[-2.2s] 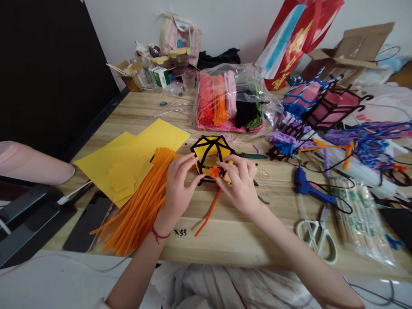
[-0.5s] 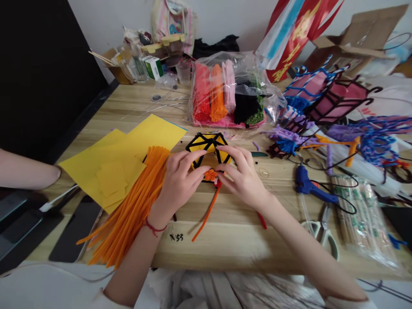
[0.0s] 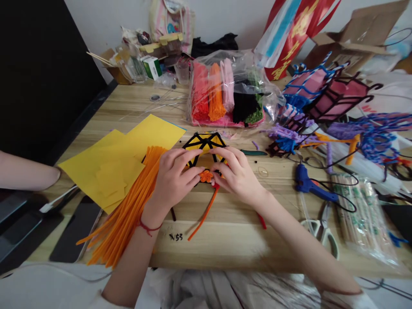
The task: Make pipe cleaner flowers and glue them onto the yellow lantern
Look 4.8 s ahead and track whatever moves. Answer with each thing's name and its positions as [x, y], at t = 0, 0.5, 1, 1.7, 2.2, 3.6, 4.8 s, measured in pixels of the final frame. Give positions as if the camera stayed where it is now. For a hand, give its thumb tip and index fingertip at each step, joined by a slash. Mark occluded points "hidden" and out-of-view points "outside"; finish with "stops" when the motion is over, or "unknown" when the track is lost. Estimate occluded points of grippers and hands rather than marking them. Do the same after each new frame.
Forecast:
green pipe cleaner vine with flowers: [213, 182] [214, 186] [216, 185] [216, 182] [211, 187] [212, 194] [216, 194]
left hand: [199, 170]/[201, 172] [200, 172]/[205, 173] [200, 174]/[208, 172] [198, 176]/[198, 170] [194, 176]/[196, 173] [192, 176]/[195, 172] [205, 176]/[205, 179]

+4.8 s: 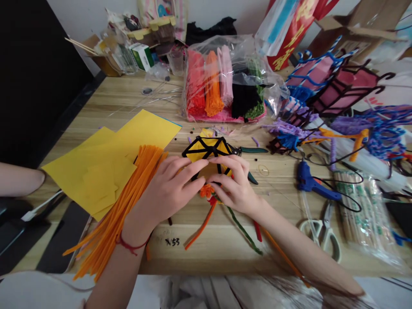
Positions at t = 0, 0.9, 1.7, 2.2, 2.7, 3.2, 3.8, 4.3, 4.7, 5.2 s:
green pipe cleaner vine with flowers: [214, 199] [213, 198] [213, 195] [210, 193] [208, 189] [212, 188] [212, 190] [211, 190] [212, 190] [219, 190]
left hand: [201, 181]/[202, 183] [202, 186]/[207, 191] [192, 187]/[204, 180] [195, 184]/[198, 183] [195, 182]/[197, 181] stops
right hand: [211, 182]/[207, 182] [213, 182]/[206, 185] [212, 183]/[212, 184] [219, 185]/[205, 180] [203, 182]/[204, 181] [203, 181]/[202, 183] [202, 181]/[203, 187] [204, 183]/[203, 180] [202, 181]/[206, 185] [235, 192]/[234, 178]

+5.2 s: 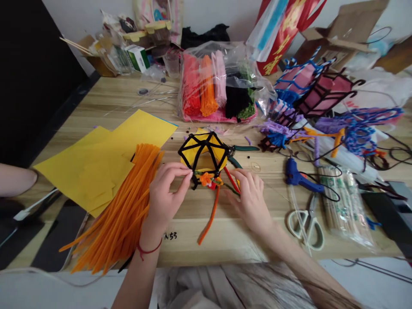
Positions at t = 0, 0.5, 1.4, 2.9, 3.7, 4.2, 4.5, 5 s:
yellow lantern with black frame: [203, 155] [200, 154] [202, 157] [203, 155] [199, 154] [201, 155] [202, 158] [206, 166]
green pipe cleaner vine with flowers: [214, 183] [214, 183] [225, 182] [224, 177] [221, 178] [214, 181] [214, 183] [214, 179]
left hand: [189, 175]/[191, 176] [181, 171]/[181, 171] [213, 187]/[218, 180] [205, 185]/[210, 182] [205, 187]/[210, 183] [204, 195]/[201, 185] [216, 190]/[208, 181] [210, 180]/[211, 180]
right hand: [229, 186]/[228, 172] [247, 192]/[240, 190] [244, 149]/[241, 154] [233, 165]/[236, 148] [227, 162]/[223, 154] [222, 159]/[222, 154] [220, 164]/[220, 157] [216, 178]/[217, 171]

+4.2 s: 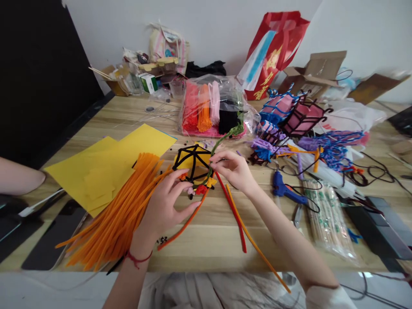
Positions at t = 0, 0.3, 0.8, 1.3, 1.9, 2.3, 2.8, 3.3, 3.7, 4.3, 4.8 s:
yellow lantern with black frame: [193, 163] [194, 165] [197, 172] [200, 175] [201, 177] [201, 177] [201, 178] [203, 179] stops
left hand: [194, 198]/[192, 189] [205, 194]/[198, 185] [199, 185]/[201, 185] [203, 191]/[201, 191] [203, 190]/[203, 181] [200, 189]/[203, 178] [203, 192]/[204, 183] [203, 195]/[205, 183] [201, 193]/[204, 180] [204, 191]/[206, 182] [202, 194]/[204, 188]
right hand: [210, 166]/[211, 163] [208, 170]/[209, 166] [203, 181]/[206, 177] [214, 181]/[206, 176] [213, 178]/[220, 175] [210, 179]/[218, 176] [209, 174]/[216, 170] [229, 173]/[221, 165] [223, 177]/[219, 178] [231, 179]/[232, 177] [231, 191]/[227, 187]

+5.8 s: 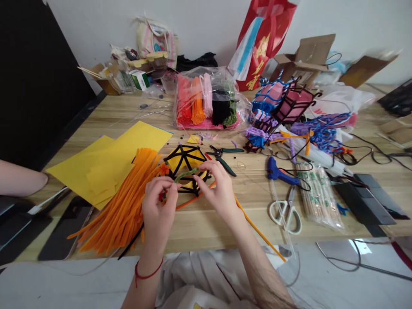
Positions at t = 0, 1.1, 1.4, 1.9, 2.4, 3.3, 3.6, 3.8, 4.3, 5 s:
yellow lantern with black frame: [185, 166] [193, 165] [195, 165] [197, 166] [199, 166] [199, 165] [200, 166] stops
green pipe cleaner vine with flowers: [178, 179] [184, 177] [188, 184] [191, 184] [195, 186] [195, 188] [192, 187] [190, 190] [195, 185] [193, 185]
left hand: [174, 184]/[178, 191] [186, 176]/[188, 171] [185, 174]/[188, 176] [187, 174]/[186, 176] [193, 176]/[194, 175] [191, 193]/[198, 186] [189, 190]/[197, 183] [198, 200]/[200, 178] [198, 176]/[198, 178] [192, 175]/[198, 175]
right hand: [197, 176]/[197, 170] [202, 170]/[196, 169] [206, 170]/[198, 169] [223, 165]/[218, 163] [222, 168]/[220, 169] [212, 171]/[205, 164] [210, 169]/[209, 174] [207, 174]/[205, 178] [216, 172]/[213, 176] [207, 182]/[208, 182]

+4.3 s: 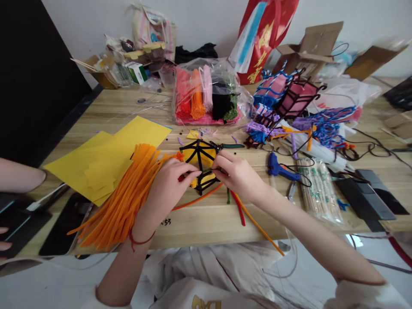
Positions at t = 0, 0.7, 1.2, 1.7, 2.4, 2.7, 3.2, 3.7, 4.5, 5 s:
yellow lantern with black frame: [200, 164] [201, 163] [201, 162] [201, 160] [201, 160] [200, 159] [201, 160] [206, 158] [206, 159] [213, 157]
green pipe cleaner vine with flowers: [194, 181] [193, 181] [196, 183] [203, 180] [201, 181] [202, 181] [190, 179] [198, 180] [202, 178] [220, 166]
left hand: [198, 172]/[198, 174] [191, 172]/[197, 172] [199, 176]/[201, 178] [202, 175]/[201, 178] [202, 174]/[201, 178] [200, 174]/[201, 178] [162, 165]/[167, 159] [195, 185]/[199, 179] [173, 165]/[178, 161] [203, 167]/[204, 155]
right hand: [216, 168]/[212, 173] [206, 179]/[207, 179] [207, 182]/[206, 183] [207, 182]/[207, 181] [204, 178]/[199, 189] [207, 181]/[206, 183] [213, 175]/[214, 177] [219, 172]/[221, 170] [223, 162]/[224, 163] [233, 154]/[233, 154]

